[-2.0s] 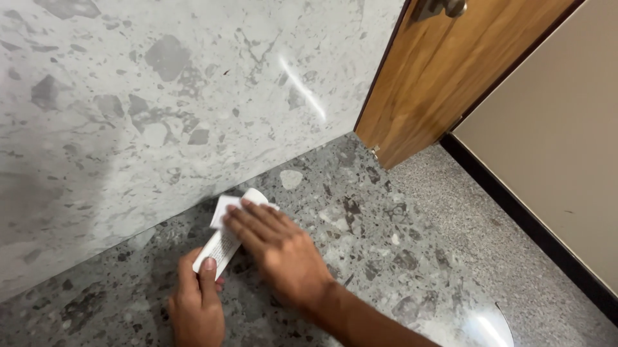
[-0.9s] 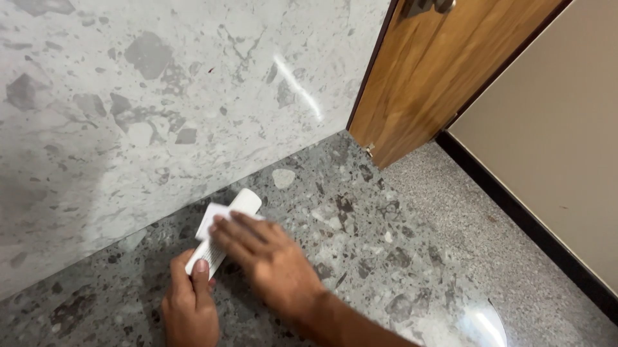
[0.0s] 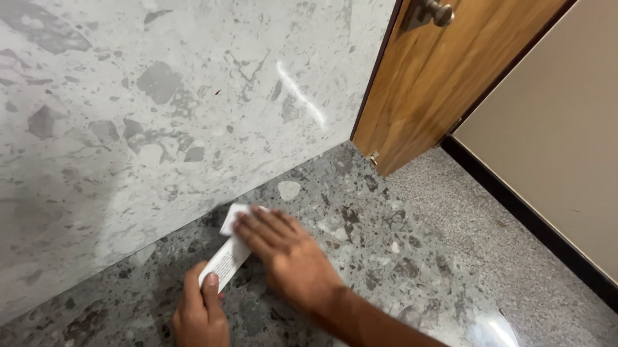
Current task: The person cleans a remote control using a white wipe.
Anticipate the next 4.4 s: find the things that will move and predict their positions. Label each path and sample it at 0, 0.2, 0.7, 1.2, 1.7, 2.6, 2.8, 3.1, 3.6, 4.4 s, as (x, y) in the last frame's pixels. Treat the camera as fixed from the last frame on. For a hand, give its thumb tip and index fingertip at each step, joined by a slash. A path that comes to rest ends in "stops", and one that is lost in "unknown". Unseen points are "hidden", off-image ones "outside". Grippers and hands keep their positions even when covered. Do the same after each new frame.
folded white wipe: (244, 222) (237, 231) (251, 218) (247, 220) (248, 216) (237, 221) (223, 244) (246, 218) (250, 214) (244, 222)
left hand: (209, 274)/(207, 266) (211, 275)/(206, 266) (212, 272)/(209, 266) (212, 270)/(208, 261) (212, 269)/(209, 262) (209, 270)/(205, 260) (208, 272)/(203, 258) (208, 271)/(200, 260) (213, 267)/(199, 260) (232, 272)/(196, 257)
right hand: (266, 248)/(235, 221) (256, 260)/(228, 229) (276, 240)/(244, 217) (279, 253)/(240, 217) (279, 242)/(243, 214) (279, 249)/(233, 221) (256, 280)/(217, 244) (287, 257)/(244, 218) (281, 253)/(248, 214) (284, 258)/(243, 222)

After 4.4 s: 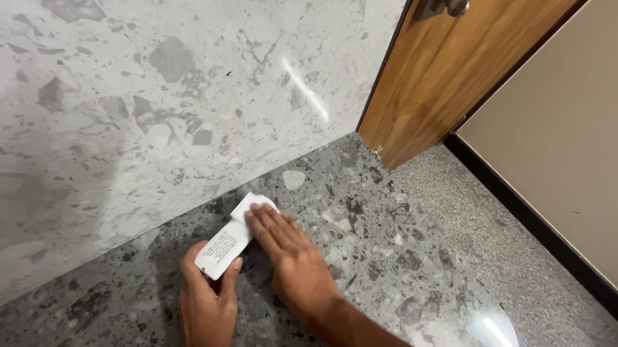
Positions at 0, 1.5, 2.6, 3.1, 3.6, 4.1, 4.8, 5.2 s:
folded white wipe: (252, 211) (235, 231) (225, 233) (241, 214) (234, 219) (230, 233) (236, 240) (238, 239)
left hand: (237, 260)/(202, 243) (230, 258)/(207, 246) (221, 257)/(219, 257) (231, 260)/(216, 249) (219, 257)/(211, 243) (225, 259)/(206, 245) (244, 269)/(214, 240) (247, 271)/(217, 240)
right hand: (291, 249)/(252, 211) (269, 270)/(231, 234) (255, 278)/(222, 235) (274, 256)/(238, 217) (270, 265)/(230, 222) (270, 264)/(227, 237) (261, 276)/(229, 241) (257, 276)/(230, 241)

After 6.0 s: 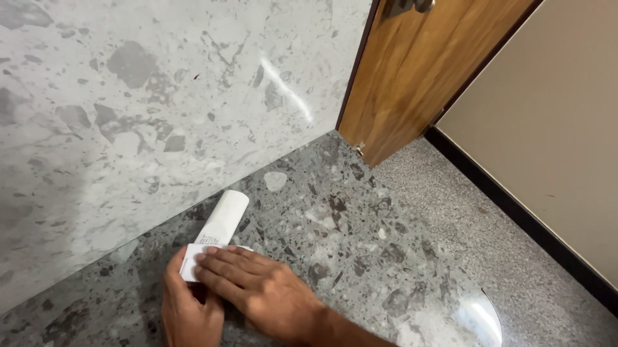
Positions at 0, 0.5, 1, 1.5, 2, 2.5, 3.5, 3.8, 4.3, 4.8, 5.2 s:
folded white wipe: (207, 263) (209, 269) (208, 261) (209, 259) (236, 205) (236, 199) (216, 207) (200, 229) (225, 204) (211, 217) (214, 210)
left hand: (216, 274)/(183, 248) (219, 276)/(189, 250) (220, 276)/(191, 251) (219, 275)/(186, 252) (221, 266)/(190, 251) (207, 261)/(195, 251) (191, 258)/(193, 260) (190, 262)/(189, 260) (189, 260)/(191, 264) (191, 262)/(189, 261) (185, 259)/(191, 269)
right hand: (230, 300)/(198, 268) (235, 294)/(204, 275) (234, 295)/(206, 265) (231, 295)/(200, 265) (256, 247)/(229, 206) (273, 238)/(230, 200) (242, 242)/(209, 211) (240, 272)/(194, 233) (257, 247)/(218, 208) (245, 267)/(204, 222) (241, 262)/(208, 216)

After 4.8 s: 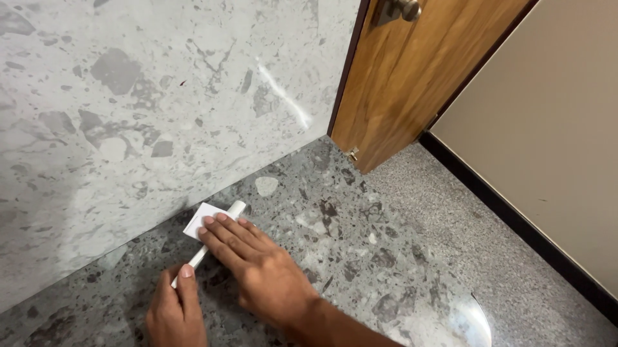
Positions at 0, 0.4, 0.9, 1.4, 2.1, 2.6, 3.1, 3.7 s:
folded white wipe: (208, 224) (210, 216) (196, 235) (209, 218) (223, 202) (205, 222) stops
left hand: (188, 268)/(185, 267) (182, 266)/(188, 275) (184, 267)/(186, 270) (184, 264)/(191, 279) (184, 262)/(191, 277) stops
right hand: (241, 273)/(201, 228) (237, 268)/(204, 222) (225, 276)/(190, 239) (241, 255)/(200, 221) (257, 246)/(214, 204) (246, 249)/(197, 227) (241, 260)/(193, 233) (239, 253)/(193, 229)

